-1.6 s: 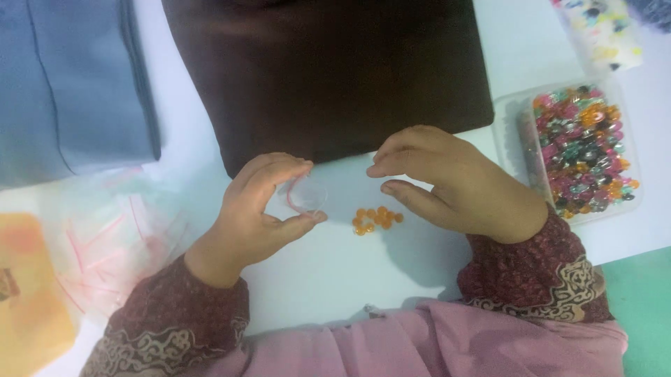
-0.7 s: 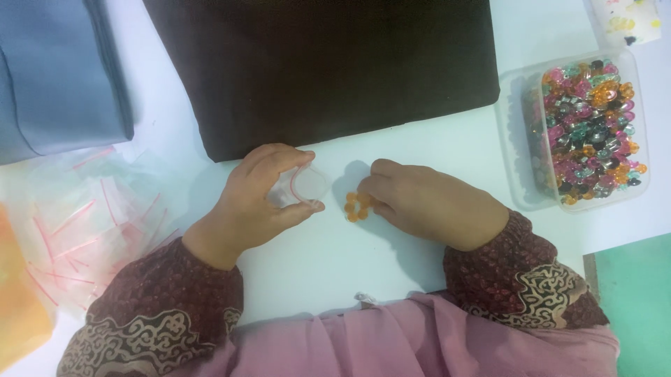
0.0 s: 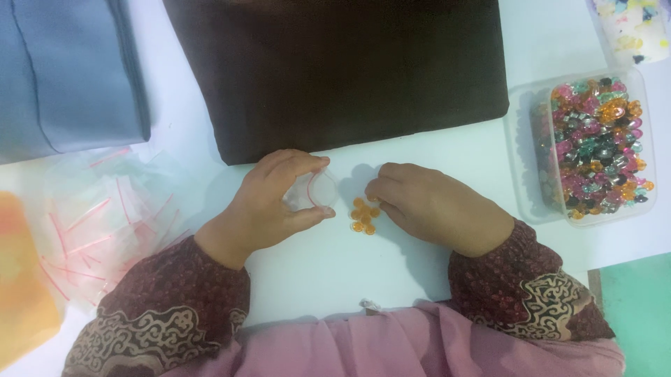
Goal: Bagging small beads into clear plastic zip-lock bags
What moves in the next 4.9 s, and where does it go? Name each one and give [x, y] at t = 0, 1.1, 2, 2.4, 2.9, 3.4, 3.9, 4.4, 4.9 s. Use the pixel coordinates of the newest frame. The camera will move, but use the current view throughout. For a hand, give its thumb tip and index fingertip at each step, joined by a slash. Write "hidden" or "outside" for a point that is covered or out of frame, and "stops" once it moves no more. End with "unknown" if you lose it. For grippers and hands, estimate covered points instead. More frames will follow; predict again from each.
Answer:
small clear zip-lock bag: [312, 192] [324, 198] [322, 196] [337, 210] [328, 204] [326, 204] [325, 204] [331, 211] [327, 198]
small bunch of orange beads: [364, 216] [364, 216] [364, 216] [356, 222] [359, 227] [359, 227] [359, 227] [353, 218] [346, 238]
left hand: [326, 210]/[327, 163] [335, 221]/[337, 173] [334, 219]/[336, 173] [347, 232]/[351, 186] [344, 229]/[344, 179] [340, 225]/[341, 176] [341, 227]/[344, 179] [347, 234]/[349, 186] [339, 224]/[339, 173]
right hand: [381, 203]/[379, 201] [380, 204]/[378, 199] [382, 206]/[383, 205] [368, 222]/[353, 227] [368, 210]/[364, 209] [370, 217]/[368, 212] [377, 212]/[368, 218] [352, 220]/[351, 219] [331, 298]/[328, 301]

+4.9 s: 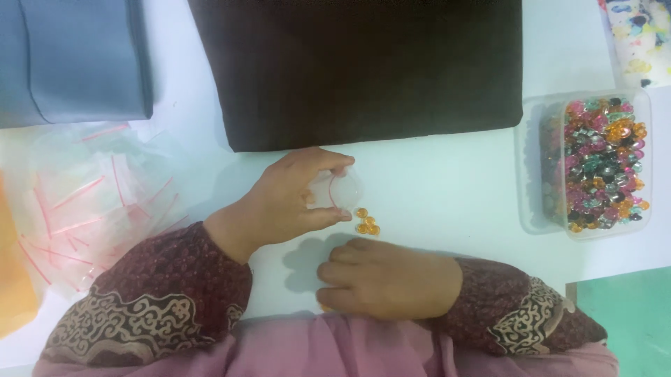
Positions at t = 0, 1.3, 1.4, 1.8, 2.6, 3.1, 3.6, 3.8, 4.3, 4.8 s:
small clear zip-lock bag: [335, 191] [329, 191] [330, 189] [332, 192] [327, 194] [329, 190] [343, 211] [346, 210] [332, 186] [332, 189]
small bunch of orange beads: [367, 223] [367, 223] [367, 223] [367, 223] [367, 223] [323, 187] [313, 188] [309, 188] [299, 189] [302, 190]
left hand: [346, 218]/[350, 166] [343, 215]/[345, 165] [344, 216]/[345, 166] [343, 218]/[345, 167] [347, 216]/[347, 165] [343, 217]/[346, 163] [354, 235]/[363, 185] [355, 235]/[362, 185] [343, 213]/[342, 160] [344, 215]/[344, 164]
right hand: [334, 293]/[331, 295] [367, 242]/[363, 225] [362, 240]/[364, 227] [379, 221]/[365, 227] [370, 226]/[368, 228] [368, 239]/[361, 241] [372, 237]/[363, 238] [373, 232]/[364, 226] [336, 312]/[323, 313] [339, 310]/[350, 313]

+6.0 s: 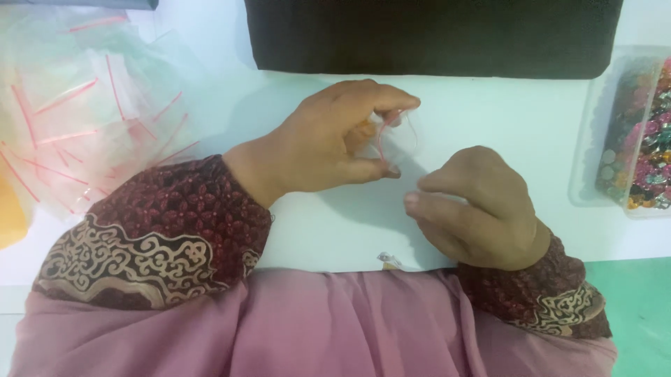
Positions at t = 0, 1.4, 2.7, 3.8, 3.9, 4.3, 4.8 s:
small clear zip-lock bag: [386, 134] outside outside outside outside outside outside
right hand: [416, 201]/[411, 199] [542, 58]/outside outside outside outside unknown

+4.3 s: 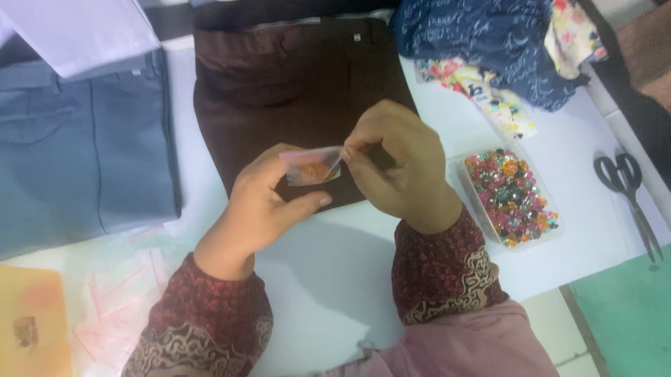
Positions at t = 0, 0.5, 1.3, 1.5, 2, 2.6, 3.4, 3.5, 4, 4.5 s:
small clear zip-lock bag: [312, 167] [296, 152] [308, 149] [301, 145] [302, 135] [299, 137] [323, 144] [326, 143] [346, 142] [341, 151]
small bunch of orange beads: [315, 171] [307, 170] [319, 167] [314, 166] [314, 163] [316, 167] [345, 143] [347, 143] [355, 145] [354, 152]
left hand: [331, 193]/[324, 158] [319, 183]/[307, 162] [314, 170]/[311, 157] [306, 160]/[317, 155] [318, 168]/[313, 149] [303, 156]/[300, 140] [297, 151]/[302, 146] [301, 152]/[306, 147] [331, 169]/[335, 161] [325, 174]/[331, 170]
right hand: [348, 141]/[346, 149] [325, 186]/[328, 159] [321, 182]/[324, 166] [318, 171]/[324, 169] [319, 171]/[323, 169] [328, 168]/[328, 170] [350, 133]/[352, 109] [353, 128]/[356, 104] [361, 116]/[363, 98] [356, 129]/[358, 111]

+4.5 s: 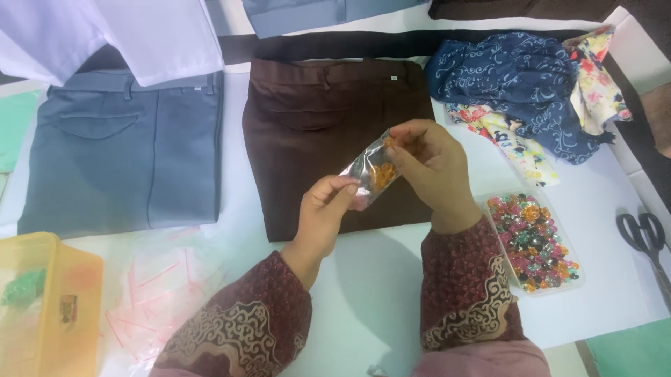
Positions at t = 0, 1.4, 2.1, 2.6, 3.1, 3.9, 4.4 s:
small clear zip-lock bag: [371, 172] [344, 216] [349, 213] [342, 208] [347, 234] [350, 238] [355, 224]
small bunch of orange beads: [383, 174] [349, 221] [351, 222] [351, 219] [346, 249] [349, 250] [352, 242]
left hand: [353, 191]/[358, 188] [328, 212]/[333, 213] [342, 228]/[338, 212] [328, 214]/[329, 203] [341, 224]/[342, 215] [340, 232]/[341, 221] [350, 235]/[347, 222]
right hand: [388, 152]/[392, 137] [354, 226]/[358, 192] [358, 225]/[363, 190] [366, 211]/[362, 202] [358, 229]/[354, 220] [358, 225]/[357, 217] [362, 223]/[362, 202]

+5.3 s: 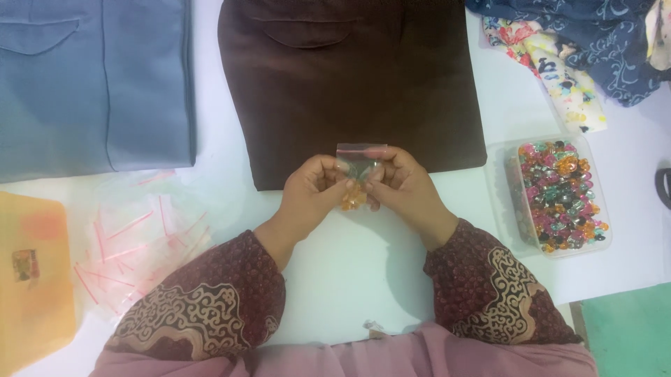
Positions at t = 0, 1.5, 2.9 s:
small clear zip-lock bag: [361, 176] [361, 191] [363, 166]
right hand: [367, 187]/[366, 155] [381, 167]/[376, 160] [356, 194]/[364, 159]

